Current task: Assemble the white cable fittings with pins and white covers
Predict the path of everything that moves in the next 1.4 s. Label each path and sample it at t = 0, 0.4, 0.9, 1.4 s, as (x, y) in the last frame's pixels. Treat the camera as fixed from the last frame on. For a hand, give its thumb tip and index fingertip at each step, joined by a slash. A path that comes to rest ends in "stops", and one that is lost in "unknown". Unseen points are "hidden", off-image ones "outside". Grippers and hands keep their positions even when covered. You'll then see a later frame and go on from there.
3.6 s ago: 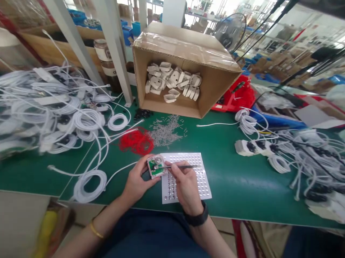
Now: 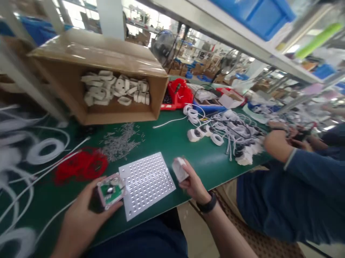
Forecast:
white cable fitting with circuit board and coiled lead: hidden (109, 195) (100, 197) (90, 197)
white plastic cover: (180, 170) (122, 181) (106, 189) (92, 195)
right hand: (179, 164)/(173, 161) (122, 173)/(117, 173) (100, 197)/(107, 173) (95, 203)/(103, 196)

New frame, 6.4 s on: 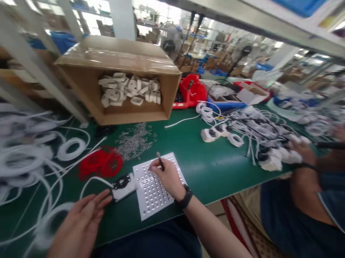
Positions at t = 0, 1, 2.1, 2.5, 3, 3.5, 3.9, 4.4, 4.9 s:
black tweezers: (161, 162) (143, 156) (147, 157) (148, 165) (149, 175) (145, 178) (134, 190) hidden hidden
left hand: (96, 201)/(93, 200) (108, 186)/(109, 185) (98, 209)/(100, 202) (113, 210)/(118, 209) (117, 209)/(121, 206) (120, 201)/(117, 207) (124, 201)/(116, 209) unknown
right hand: (152, 168)/(149, 167) (136, 162)/(136, 164) (144, 162)/(142, 160) (133, 158)/(132, 157) (139, 180)/(138, 178) (138, 182)/(136, 184) (142, 190)/(132, 187) unknown

